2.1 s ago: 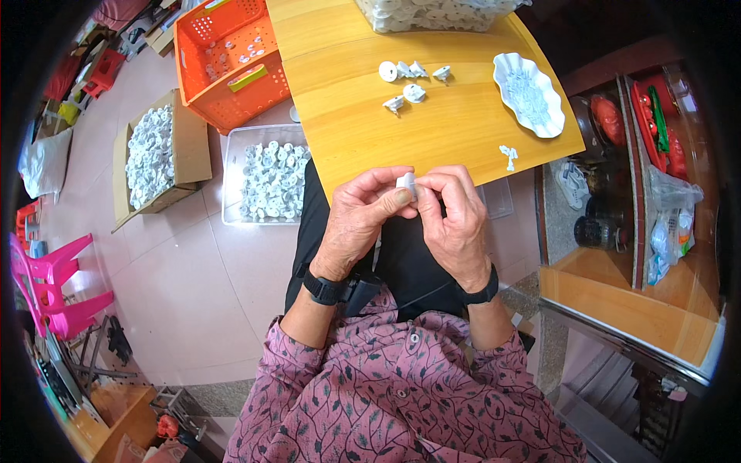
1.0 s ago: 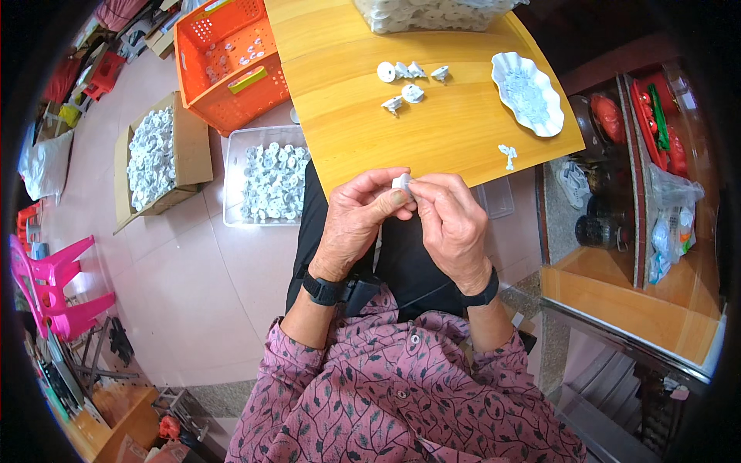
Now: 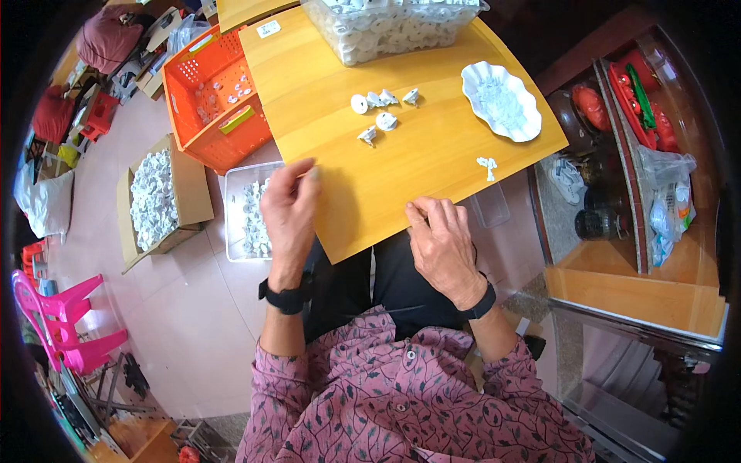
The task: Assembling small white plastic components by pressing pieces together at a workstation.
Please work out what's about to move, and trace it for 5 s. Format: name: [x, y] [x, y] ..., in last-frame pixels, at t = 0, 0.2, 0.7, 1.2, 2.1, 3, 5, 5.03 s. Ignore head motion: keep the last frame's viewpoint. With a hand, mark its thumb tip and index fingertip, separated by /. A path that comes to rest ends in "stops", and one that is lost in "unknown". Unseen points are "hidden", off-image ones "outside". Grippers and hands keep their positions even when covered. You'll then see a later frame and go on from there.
white round plastic component: [368, 135] [372, 135] [378, 164] [410, 202] [414, 206] [398, 211] stops
tiny white plastic peg: [410, 205] hidden hidden hidden [437, 207] hidden hidden hidden
left hand: [312, 175]/[308, 163] [366, 152]/[366, 128] [373, 168]/[376, 154] [394, 204]/[402, 183] [404, 209]/[409, 195] [398, 225]/[396, 194] stops
right hand: [418, 229]/[413, 204] [416, 229]/[413, 215] [420, 232]/[419, 229] [430, 216]/[434, 212] [446, 209]/[441, 203] [414, 214]/[414, 209] stops

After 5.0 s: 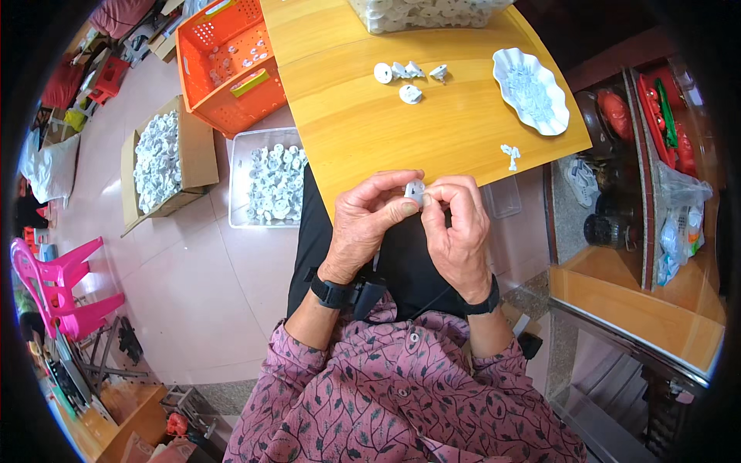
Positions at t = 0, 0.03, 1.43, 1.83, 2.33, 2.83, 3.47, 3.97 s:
white round plastic component: [415, 192] [414, 192] [324, 172] hidden hidden hidden hidden hidden
left hand: [414, 206]/[412, 174] [414, 206]/[412, 174] [319, 180]/[316, 157] [231, 345]/[227, 304] outside outside [252, 442]/[223, 424] [249, 443]/[217, 422]
right hand: [430, 198]/[436, 192] [430, 198]/[436, 192] [422, 208]/[417, 183] [455, 208]/[453, 193] [461, 214]/[457, 200] [464, 215]/[460, 202] [457, 213]/[451, 201] [456, 211]/[453, 200]

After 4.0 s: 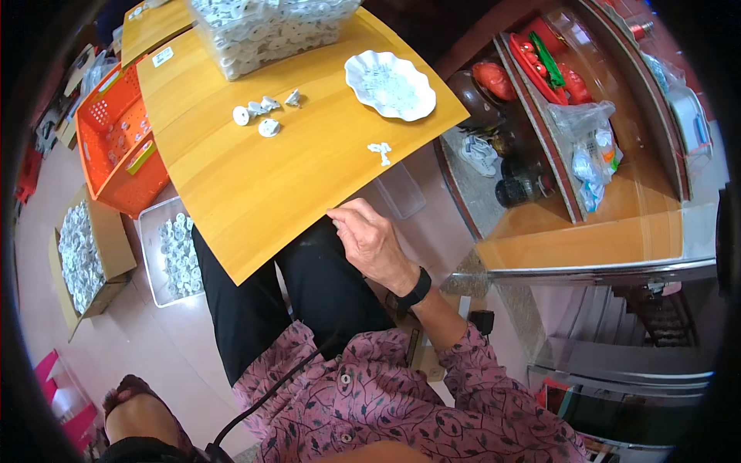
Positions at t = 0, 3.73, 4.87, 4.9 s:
white round plastic component: [241, 115] [241, 115] [246, 168] [245, 168]
white round plastic component: [255, 109] [255, 109] [256, 154] [256, 155]
white round plastic component: [269, 127] [269, 127] [276, 151] [282, 149]
white round plastic component: [270, 104] [270, 104] [256, 126] [255, 125]
right hand: [342, 222]/[334, 213] [361, 124]/[341, 85] [294, 167]/[257, 146] [296, 165]/[259, 141]

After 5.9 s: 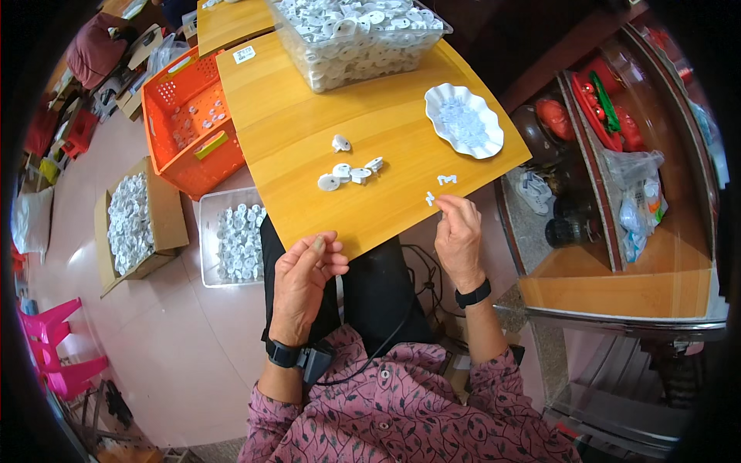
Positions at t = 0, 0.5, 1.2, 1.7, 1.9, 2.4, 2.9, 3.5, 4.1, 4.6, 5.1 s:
white round plastic component: [328, 182] [328, 182] [328, 182] [328, 182] [328, 182] [328, 182] [328, 182] [336, 185] [354, 224] [357, 230] [356, 232]
tiny white plastic peg: [430, 201] [416, 210] [406, 223] [380, 236] [374, 235] [363, 232] [371, 230] [379, 229] [374, 231] hidden hidden
tiny white plastic peg: [430, 196] [420, 207] stops
right hand: [448, 217]/[440, 201] [426, 225]/[421, 214] [414, 223]/[420, 216] [386, 237]/[396, 224] [382, 238]/[391, 226] [372, 242]/[372, 233] [374, 229]/[377, 222] [383, 230]/[382, 228] [380, 233]/[378, 228] stops

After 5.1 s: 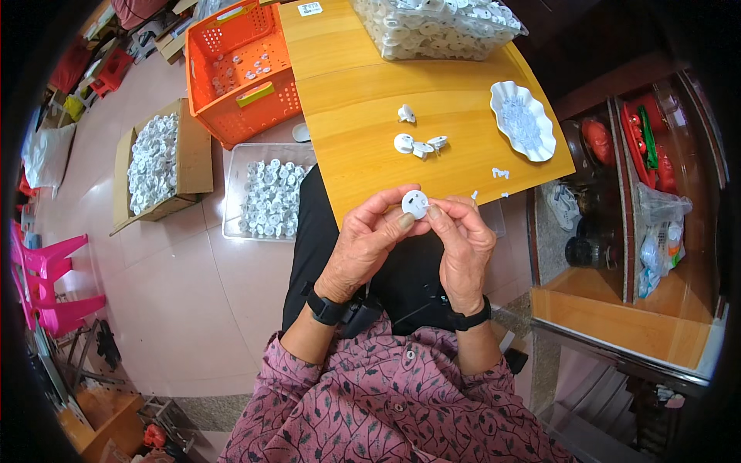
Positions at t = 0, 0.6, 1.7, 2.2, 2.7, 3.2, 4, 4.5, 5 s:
white round plastic component: [415, 205] [417, 207] [416, 211] [415, 213] [414, 212] [409, 209] [410, 213] [405, 212] [286, 182]
left hand: [406, 214]/[415, 188] [412, 222]/[416, 192] [419, 230]/[416, 193] [418, 232]/[417, 196] [415, 231]/[414, 194] [410, 226]/[408, 192] [413, 234]/[412, 198] [404, 228]/[404, 195] [285, 192]/[281, 173]
right hand: [432, 213]/[430, 203] [427, 215]/[428, 204] [430, 221]/[435, 213] [430, 219]/[435, 213] [426, 220]/[431, 213] [425, 220]/[429, 210] [424, 220]/[429, 214] [421, 226]/[418, 210] [468, 216]/[466, 199]

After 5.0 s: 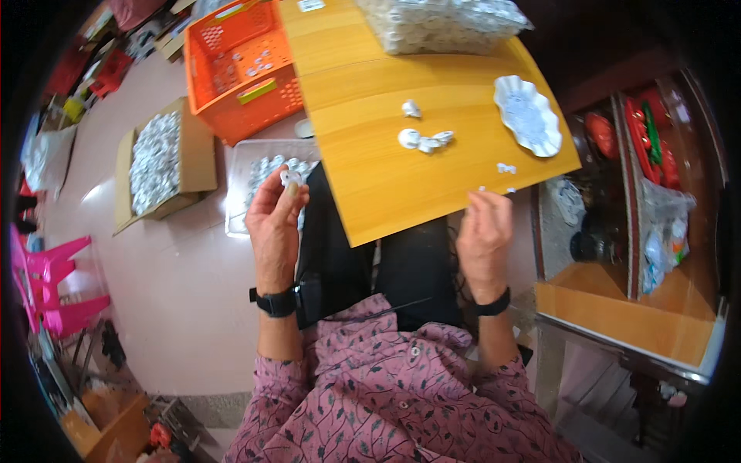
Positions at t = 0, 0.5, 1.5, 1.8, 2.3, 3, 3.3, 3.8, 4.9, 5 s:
white round plastic component: [409, 138] [409, 138] [411, 150] [404, 158] [415, 190] [421, 201] [423, 202] stops
tiny white plastic peg: [480, 189] [480, 189] [476, 197] [475, 200] [455, 205] hidden hidden hidden [426, 202] [425, 202]
left hand: [290, 188]/[285, 169] [298, 167]/[296, 157] [405, 160]/[407, 144] [403, 165]/[399, 152] [395, 193]/[409, 176] [400, 200]/[424, 188] [401, 199]/[426, 190] [408, 203]/[427, 192] [405, 201]/[422, 197] [405, 201]/[422, 196]
right hand: [475, 211]/[473, 195] [485, 212]/[490, 194] [472, 212]/[474, 200] [472, 212]/[473, 202] [453, 214]/[456, 208] [434, 206]/[435, 201] stops

